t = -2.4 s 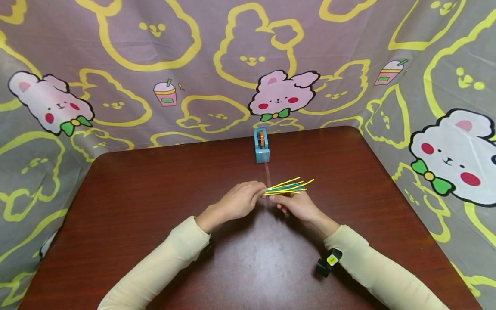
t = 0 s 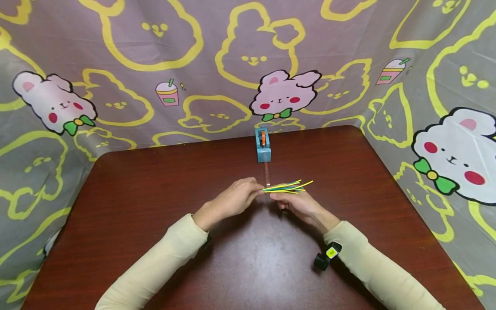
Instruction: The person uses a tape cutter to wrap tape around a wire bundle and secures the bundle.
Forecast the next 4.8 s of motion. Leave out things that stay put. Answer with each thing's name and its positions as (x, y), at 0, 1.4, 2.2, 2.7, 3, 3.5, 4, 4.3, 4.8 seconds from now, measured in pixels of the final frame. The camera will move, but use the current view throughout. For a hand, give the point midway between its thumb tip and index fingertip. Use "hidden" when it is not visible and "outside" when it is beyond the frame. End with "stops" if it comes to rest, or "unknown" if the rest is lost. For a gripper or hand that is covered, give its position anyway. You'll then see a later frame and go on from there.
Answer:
yellow and green wire bundle: (281, 189) (280, 187) (280, 189) (278, 190) (268, 189) (262, 190) (255, 190) stops
left hand: (264, 193) (262, 191) (261, 191) (262, 191) (262, 190) (263, 194) (259, 183) (261, 185) (261, 191)
right hand: (269, 195) (276, 182) (274, 194) (273, 194) (272, 194) (272, 194) (273, 192) (274, 189) (274, 187)

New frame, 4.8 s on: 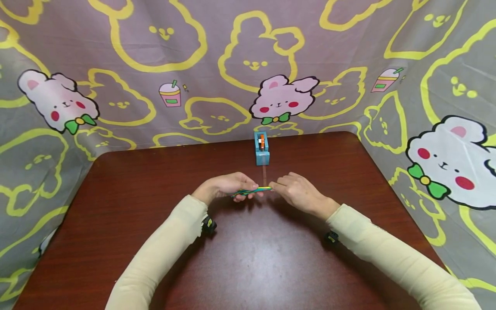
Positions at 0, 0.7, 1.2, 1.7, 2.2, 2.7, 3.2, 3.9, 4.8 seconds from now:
yellow and green wire bundle: (255, 190) (268, 187) (275, 187) (277, 188) (276, 189) (276, 189) (264, 186) (254, 186) (255, 187)
left hand: (259, 192) (258, 190) (258, 189) (258, 189) (258, 189) (260, 189) (260, 189) (259, 179) (260, 189)
right hand: (272, 188) (270, 191) (272, 175) (269, 189) (271, 193) (273, 192) (273, 191) (274, 187) (276, 184)

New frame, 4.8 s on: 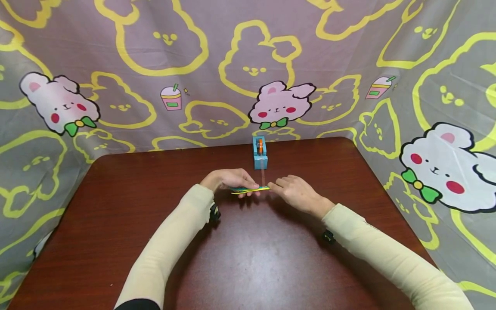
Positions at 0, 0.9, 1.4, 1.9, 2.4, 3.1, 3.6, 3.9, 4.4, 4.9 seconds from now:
yellow and green wire bundle: (253, 189) (272, 186) (273, 185) (274, 184) (273, 183) (252, 179) (252, 179) (253, 179) (253, 178) (270, 176)
left hand: (258, 192) (255, 189) (257, 187) (258, 185) (256, 183) (250, 170) (252, 171) (254, 179) stops
right hand: (274, 187) (269, 166) (270, 177) (270, 187) (269, 186) (266, 184) (266, 182) (266, 181) (267, 180) (269, 170)

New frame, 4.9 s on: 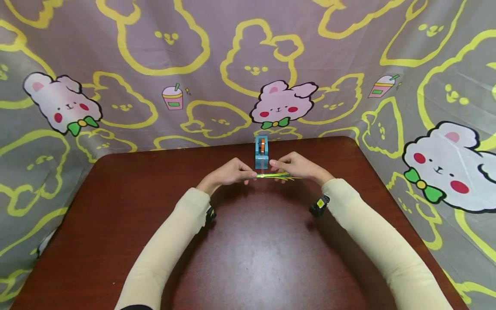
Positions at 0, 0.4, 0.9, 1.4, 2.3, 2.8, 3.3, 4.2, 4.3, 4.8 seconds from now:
yellow and green wire bundle: (271, 176) (273, 177) (275, 177) (274, 177) (267, 172) (254, 171) (255, 171) (268, 169) (270, 168) (273, 170)
left hand: (255, 179) (256, 179) (257, 177) (257, 177) (256, 171) (253, 163) (254, 169) stops
right hand: (271, 169) (273, 167) (269, 176) (270, 180) (270, 175) (269, 175) (269, 175) (271, 165) (273, 157) (275, 159)

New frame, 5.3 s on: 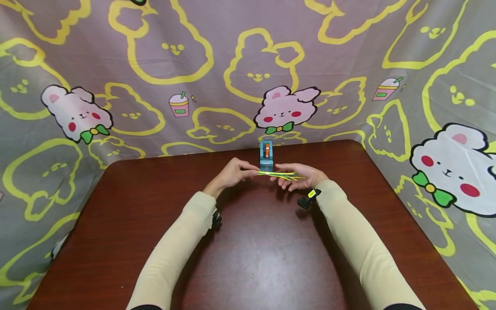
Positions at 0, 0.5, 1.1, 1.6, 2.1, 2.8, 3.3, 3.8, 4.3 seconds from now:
yellow and green wire bundle: (277, 175) (277, 175) (266, 171) (263, 173) (262, 172) (270, 171) (274, 170) stops
right hand: (274, 174) (275, 177) (277, 173) (275, 175) (273, 173) (273, 171) (284, 156) (279, 167) (280, 169)

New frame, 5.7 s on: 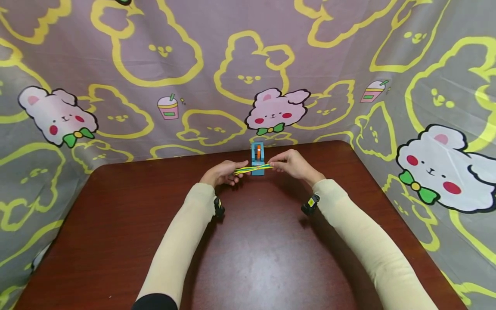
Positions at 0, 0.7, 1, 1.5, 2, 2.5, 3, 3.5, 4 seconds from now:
yellow and green wire bundle: (255, 169) (259, 167) (265, 167) (265, 167) (266, 167) (261, 165) (257, 167) stops
right hand: (269, 165) (272, 158) (277, 154) (270, 167) (270, 167) (264, 170) stops

